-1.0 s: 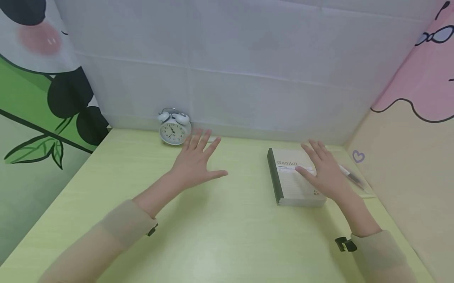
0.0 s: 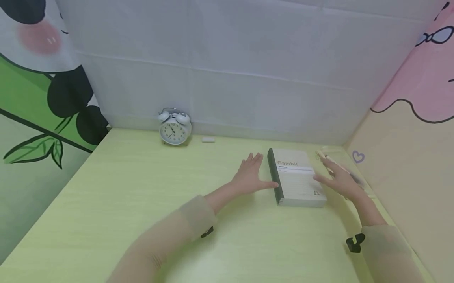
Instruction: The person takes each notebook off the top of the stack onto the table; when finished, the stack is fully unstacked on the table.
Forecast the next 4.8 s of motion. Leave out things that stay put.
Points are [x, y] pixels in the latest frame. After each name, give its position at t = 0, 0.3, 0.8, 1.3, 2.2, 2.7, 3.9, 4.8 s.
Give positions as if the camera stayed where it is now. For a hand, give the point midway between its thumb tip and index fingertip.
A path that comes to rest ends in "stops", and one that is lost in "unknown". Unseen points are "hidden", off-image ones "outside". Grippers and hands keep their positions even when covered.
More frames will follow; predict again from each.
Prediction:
cream Gambit notebook with dark spine: [296, 174] [296, 174] [295, 173] [297, 172] [297, 161] [288, 150] [252, 162] [246, 176]
left hand: [263, 169] [269, 174] [272, 178] unknown
right hand: [310, 166] [309, 173] [306, 177] [306, 178] [309, 163] [303, 153] [265, 169] [257, 180]

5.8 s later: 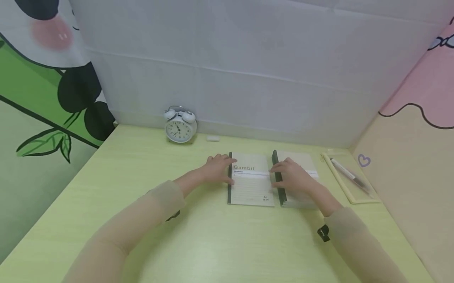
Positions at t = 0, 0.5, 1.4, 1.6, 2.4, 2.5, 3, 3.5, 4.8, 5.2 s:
cream Gambit notebook with dark spine: [299, 176] [299, 176] [299, 176] [299, 176] [302, 175] [303, 175] [304, 169] [296, 160] [246, 158] [229, 161]
left hand: [230, 171] [246, 172] [274, 174] [275, 176] [280, 179] [281, 179] [279, 170] [269, 162] [219, 156] [203, 160]
right hand: [264, 179] [285, 172] [313, 177] [312, 179] [311, 180] [312, 181] [314, 175] [310, 164] [260, 166] [243, 169]

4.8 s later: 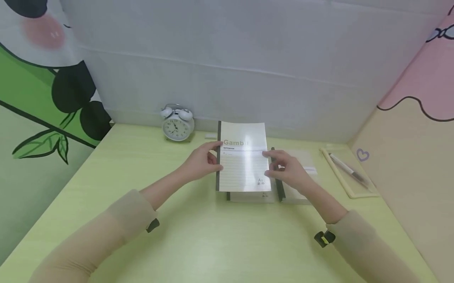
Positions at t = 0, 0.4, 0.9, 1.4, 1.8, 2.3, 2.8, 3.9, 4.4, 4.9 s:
cream Gambit notebook with dark spine: [243, 156] [226, 159] [211, 165] [205, 170] [203, 171] stops
left hand: [216, 154] [201, 158] [187, 162] [184, 166] [181, 168] [181, 169] [187, 161] [232, 163] [257, 171] [269, 172]
right hand: [257, 164] [240, 167] [223, 173] [217, 177] [214, 178] [215, 180] [222, 177] [281, 164] [302, 166] [305, 170]

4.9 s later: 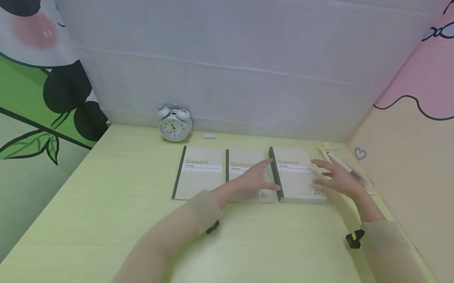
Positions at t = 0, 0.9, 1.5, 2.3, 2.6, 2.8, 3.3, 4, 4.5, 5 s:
cream Gambit notebook with dark spine: [297, 173] [296, 173] [298, 169] [292, 160] [288, 156] [285, 153] [273, 146] [242, 141] [211, 140] [182, 150]
left hand: [269, 172] [274, 174] [277, 171] [266, 162] [262, 158] [258, 155] [246, 146] [216, 138] [187, 137] [159, 145]
right hand: [305, 170] [304, 175] [306, 171] [302, 160] [299, 158] [297, 155] [285, 148] [257, 152] [228, 157] [200, 162]

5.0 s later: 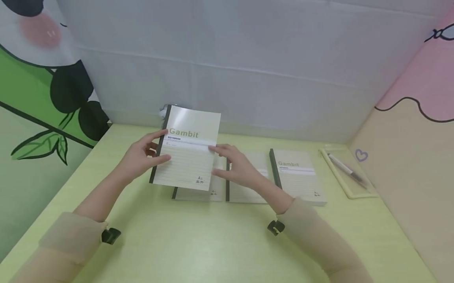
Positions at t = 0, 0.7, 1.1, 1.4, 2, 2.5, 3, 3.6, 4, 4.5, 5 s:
cream Gambit notebook with dark spine: [187, 148] [163, 164] [157, 167] [153, 168] [151, 169] stops
left hand: [164, 143] [144, 159] [139, 161] [136, 161] [135, 166] [135, 168] [138, 161] [161, 153] [182, 153] [216, 156] [247, 162]
right hand: [205, 159] [177, 171] [169, 174] [165, 174] [163, 175] [164, 177] [169, 170] [195, 158] [225, 152] [267, 154] [299, 159]

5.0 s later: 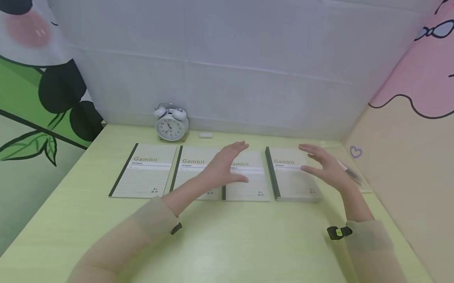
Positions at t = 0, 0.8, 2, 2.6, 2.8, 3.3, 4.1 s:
cream Gambit notebook with dark spine: [292, 172] [292, 172] [292, 173] [296, 168] [297, 166] [299, 164] [286, 154]
left hand: [242, 162] [260, 167] [269, 173] [271, 169] [272, 166] [271, 161] [260, 148]
right hand: [294, 157] [302, 164] [301, 170] [306, 162] [307, 160] [310, 156] [297, 150]

